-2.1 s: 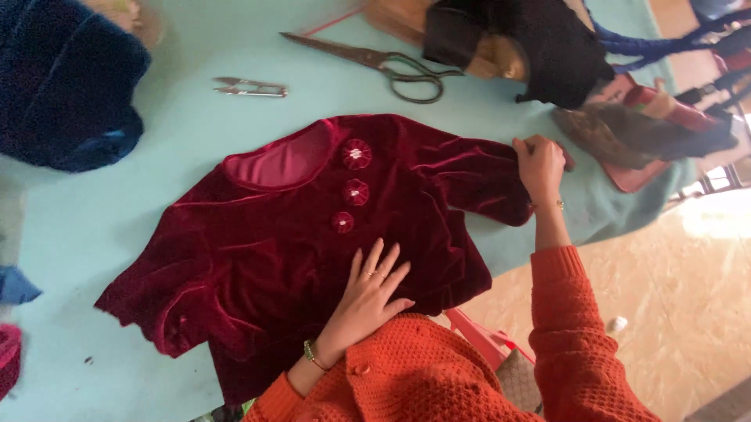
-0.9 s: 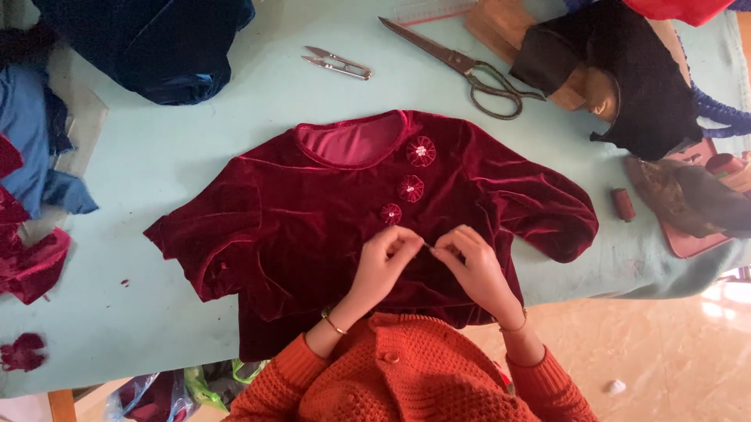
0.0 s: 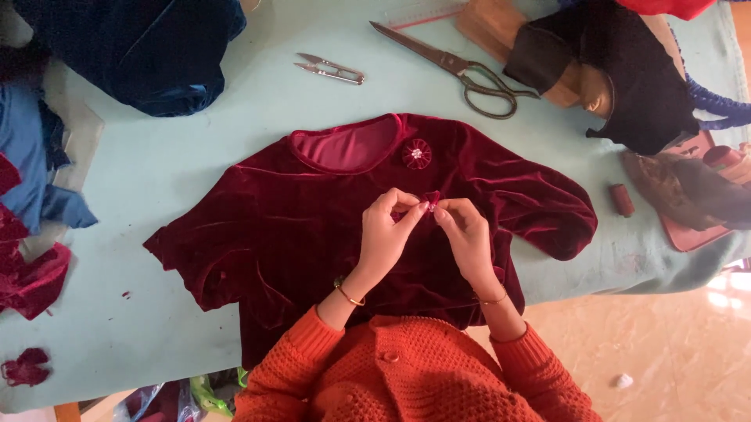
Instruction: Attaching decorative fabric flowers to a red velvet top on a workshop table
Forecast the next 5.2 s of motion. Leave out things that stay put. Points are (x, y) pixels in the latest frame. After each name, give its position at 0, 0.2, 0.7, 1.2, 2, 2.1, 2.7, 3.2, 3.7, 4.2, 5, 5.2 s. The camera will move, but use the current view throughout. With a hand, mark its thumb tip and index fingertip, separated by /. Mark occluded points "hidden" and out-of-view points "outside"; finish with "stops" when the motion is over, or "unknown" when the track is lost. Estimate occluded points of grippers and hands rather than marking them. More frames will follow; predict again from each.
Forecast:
medium red velvet flower: (431, 202) (435, 208) (435, 206) (436, 206) (432, 208) (432, 208) (436, 214) (429, 216) stops
left hand: (429, 205)/(419, 207) (433, 208)/(424, 208) (430, 212)/(422, 203) (430, 215)/(425, 212) (431, 216)/(425, 219) (430, 216)/(425, 218) (434, 225)/(435, 215) (436, 229)/(432, 204) (431, 223)/(430, 209) (432, 223)/(430, 203) (429, 216)/(430, 209) (431, 222)/(432, 215)
right hand: (436, 209)/(436, 205) (440, 208)/(433, 208) (438, 213)/(434, 215) (440, 213)/(440, 210) (438, 218)/(440, 217) (438, 218)/(440, 216) (437, 225)/(442, 221) (442, 218)/(444, 214) (438, 215)/(440, 219) (437, 214)/(438, 215) (436, 211)/(436, 215) (437, 211)/(437, 209)

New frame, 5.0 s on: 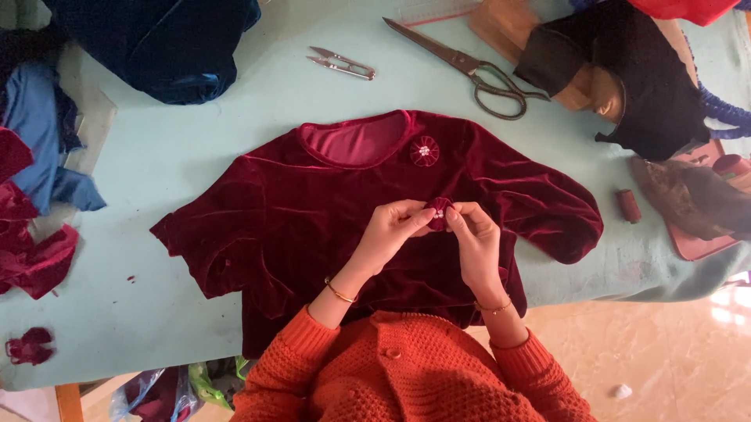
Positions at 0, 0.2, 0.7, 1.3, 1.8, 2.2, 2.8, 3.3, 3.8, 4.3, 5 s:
medium red velvet flower: (439, 213) (438, 217) (428, 197) (438, 202) (439, 203) (440, 205) (419, 187) (414, 186) (415, 184) (427, 191) (423, 190)
sewing needle with thread: hidden hidden (457, 199) (462, 197) (461, 197) (458, 200) (500, 192) (475, 194) (454, 195) hidden hidden
left hand: (437, 212)/(438, 206) (439, 218)/(440, 211) (424, 201)/(424, 200) (434, 210)/(428, 199) (434, 210)/(434, 199) (434, 212)/(437, 206) (415, 188)/(415, 183) (411, 185)/(409, 175) (405, 186)/(405, 174) (421, 194)/(416, 190) (418, 191)/(412, 190)
right hand: (445, 208)/(444, 211) (446, 207)/(445, 206) (445, 213)/(447, 208) (447, 210)/(449, 206) (449, 212)/(448, 208) (448, 213)/(447, 211) (497, 205)/(489, 194) (520, 219)/(531, 201) (461, 206)/(458, 200) (432, 195)/(434, 192) (435, 196)/(430, 194)

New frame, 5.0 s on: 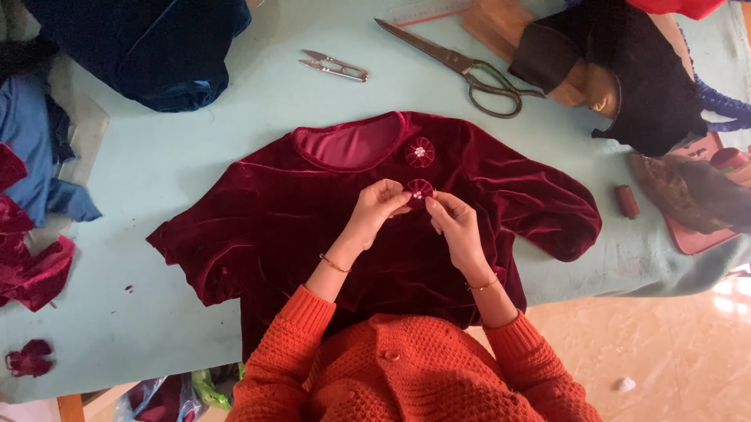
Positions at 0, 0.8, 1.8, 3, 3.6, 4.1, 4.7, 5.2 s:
left hand: (413, 194)/(407, 193) (398, 189)/(396, 193) (393, 220)/(389, 209) (399, 226)/(394, 217) (396, 208)/(392, 202) (418, 158)/(410, 144) (422, 147)/(421, 146) (420, 145)/(418, 141)
right hand: (430, 199)/(425, 197) (420, 193)/(423, 192) (411, 226)/(416, 213) (409, 293)/(419, 286) (410, 291)/(419, 285) (414, 288)/(420, 285) stops

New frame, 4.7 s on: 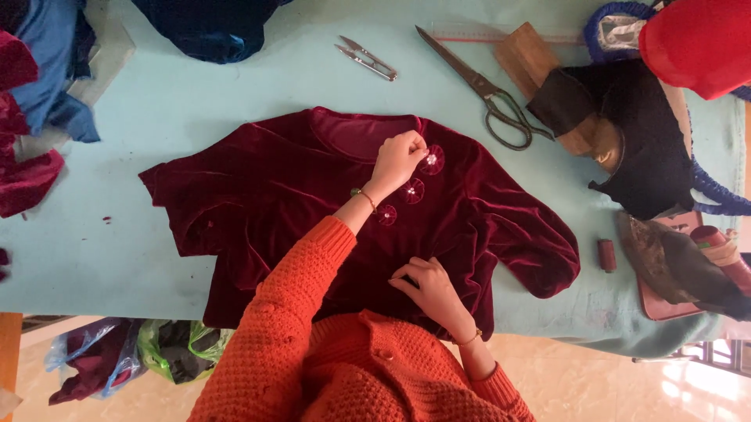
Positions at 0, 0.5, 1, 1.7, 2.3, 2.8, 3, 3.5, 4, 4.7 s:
sewing needle with thread: hidden hidden (426, 259) (447, 255) (468, 250) (458, 247) (454, 244) (431, 240) (490, 205) hidden
left hand: (426, 152)/(426, 151) (425, 150)/(424, 145) (414, 215)/(415, 208) (454, 270)/(456, 269) (459, 259)/(460, 257) (447, 254)/(446, 253) (440, 250)/(440, 249) (426, 241)/(426, 241) (363, 178)/(361, 172) (346, 204)/(339, 198)
right hand: (388, 281)/(394, 280) (389, 279)/(395, 279) (431, 267)/(431, 255) (490, 269)/(494, 272) (516, 263)/(522, 251) (587, 251)/(592, 244) (513, 245)/(511, 235) (433, 241)/(434, 239) (498, 216)/(500, 222) (521, 160)/(525, 162)

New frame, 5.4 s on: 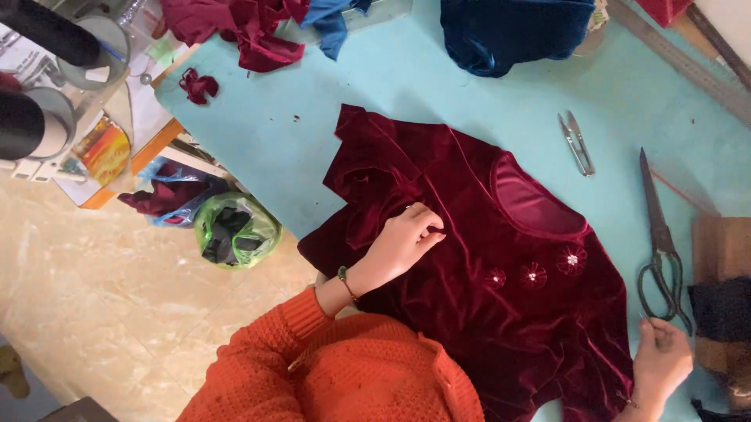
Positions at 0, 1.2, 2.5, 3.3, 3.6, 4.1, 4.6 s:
white tailor's chalk: hidden hidden (606, 322) (583, 263) (585, 263) (590, 263) (599, 320)
right hand: (646, 323)/(651, 323) (613, 331)/(619, 321) (615, 322)/(608, 320) (586, 263)/(584, 264) (587, 261)/(586, 263) (590, 261)/(591, 265) (604, 322)/(604, 324)

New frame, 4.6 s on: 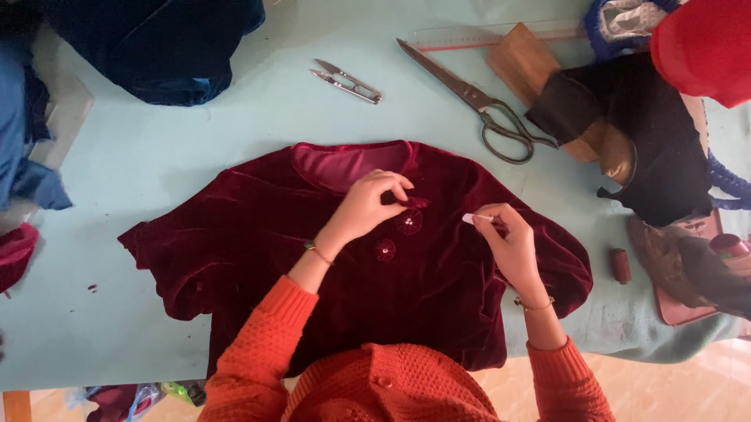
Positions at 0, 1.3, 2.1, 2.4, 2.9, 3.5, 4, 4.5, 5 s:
large red velvet flower: (415, 203) (418, 153) (417, 168) (425, 179) stops
sewing needle with thread: (487, 218) hidden (506, 207) stops
white tailor's chalk: (471, 218) (431, 180) (440, 284) (432, 286) (428, 286) (430, 282) (427, 282) (441, 241) (413, 215)
left hand: (404, 205)/(404, 199) (414, 144)/(410, 149) (414, 160)/(406, 158) (418, 174)/(412, 172) (420, 173)/(414, 172) (395, 210)/(389, 206) (406, 226)/(396, 219) (401, 233)/(400, 232) (398, 234)/(396, 233)
right hand: (475, 217)/(476, 218) (433, 178)/(433, 182) (439, 285)/(438, 283) (429, 286)/(427, 285) (427, 286)/(426, 287) (430, 283)/(430, 284) (426, 284)/(428, 284) (441, 242)/(441, 242) (413, 215)/(414, 218)

